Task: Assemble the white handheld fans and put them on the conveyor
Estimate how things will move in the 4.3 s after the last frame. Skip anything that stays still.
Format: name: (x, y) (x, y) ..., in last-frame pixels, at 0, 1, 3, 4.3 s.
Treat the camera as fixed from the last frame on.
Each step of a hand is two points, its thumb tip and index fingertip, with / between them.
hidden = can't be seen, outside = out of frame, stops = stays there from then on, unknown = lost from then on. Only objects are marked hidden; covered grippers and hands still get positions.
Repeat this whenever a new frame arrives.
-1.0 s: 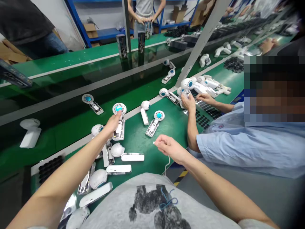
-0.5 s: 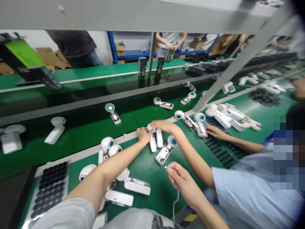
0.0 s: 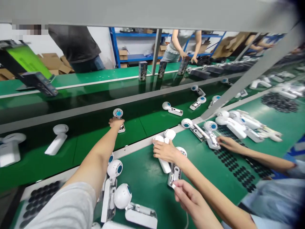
white handheld fan: (120, 120) (160, 212) (172, 152) (172, 152)
white handheld fan: (57, 139) (57, 139) (105, 126) outside
white charging cable: outside outside (183, 211) outside
left hand: (126, 120)/(119, 117) (170, 190)/(166, 181) (108, 120)/(108, 121) (161, 198)/(161, 189)

